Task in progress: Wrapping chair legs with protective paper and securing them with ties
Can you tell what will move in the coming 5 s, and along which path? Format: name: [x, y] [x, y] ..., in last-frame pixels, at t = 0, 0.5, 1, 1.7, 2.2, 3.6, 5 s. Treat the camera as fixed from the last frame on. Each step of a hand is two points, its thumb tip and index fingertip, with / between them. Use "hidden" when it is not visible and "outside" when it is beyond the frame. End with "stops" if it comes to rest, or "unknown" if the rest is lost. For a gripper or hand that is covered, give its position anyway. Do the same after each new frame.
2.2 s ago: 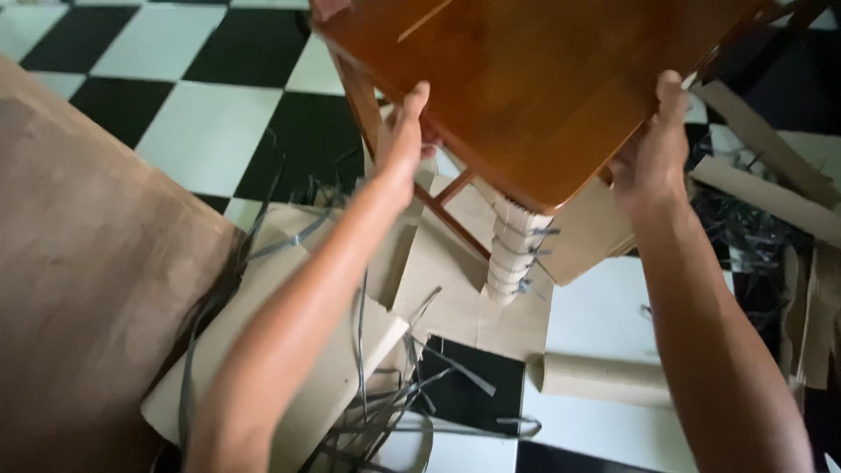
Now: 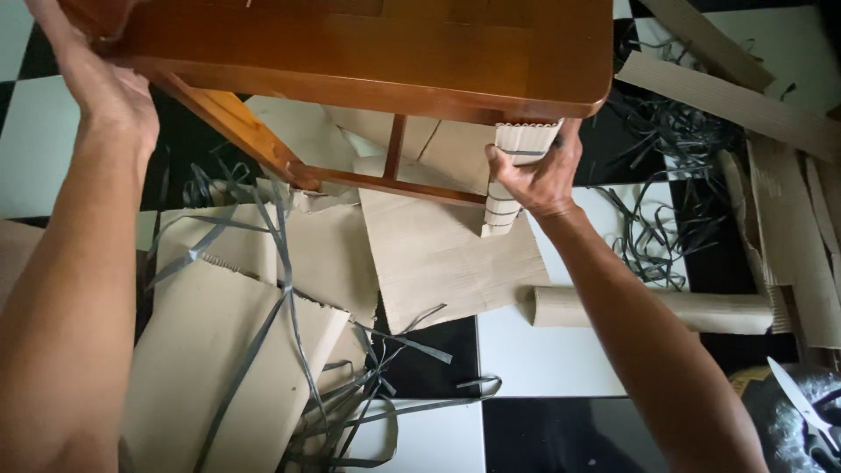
bundle of cardboard wrapping with gray straps: [250, 335] [250, 335] [250, 335] [250, 335] [211, 310] [211, 359] [203, 445]
rolled brown paper tube: [650, 310] [650, 310] [623, 305] [517, 323] stops
right hand: [486, 147]/[547, 91] [546, 185]/[577, 162] [549, 291]/[555, 286] [343, 220]/[342, 173] [328, 196]/[327, 173] [341, 224]/[320, 195] [342, 294]/[338, 273]

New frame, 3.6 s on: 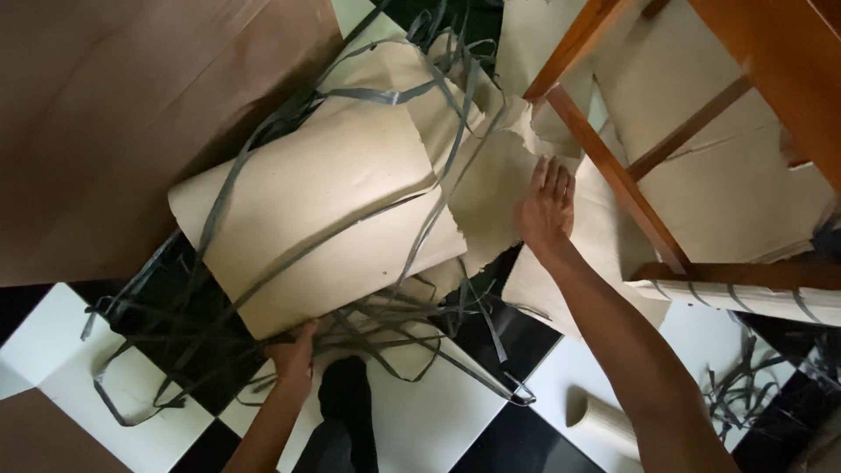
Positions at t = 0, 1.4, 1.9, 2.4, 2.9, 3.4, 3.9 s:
wooden chair: [723, 118] [723, 118] [723, 118] [760, 193] [755, 168] [730, 162] [738, 171]
bundle of cardboard wrapping with gray straps: [344, 204] [277, 253] [312, 291] [438, 341] stops
left hand: [309, 323]/[286, 346] [240, 380]/[236, 384] [358, 404]/[347, 352] outside outside outside [483, 156]/[466, 151]
right hand: [529, 196]/[545, 160] [473, 247]/[485, 229] [552, 291]/[557, 281] [749, 372]/[746, 381] [768, 347]/[772, 359] [773, 332]/[771, 339] [604, 223]/[654, 207]

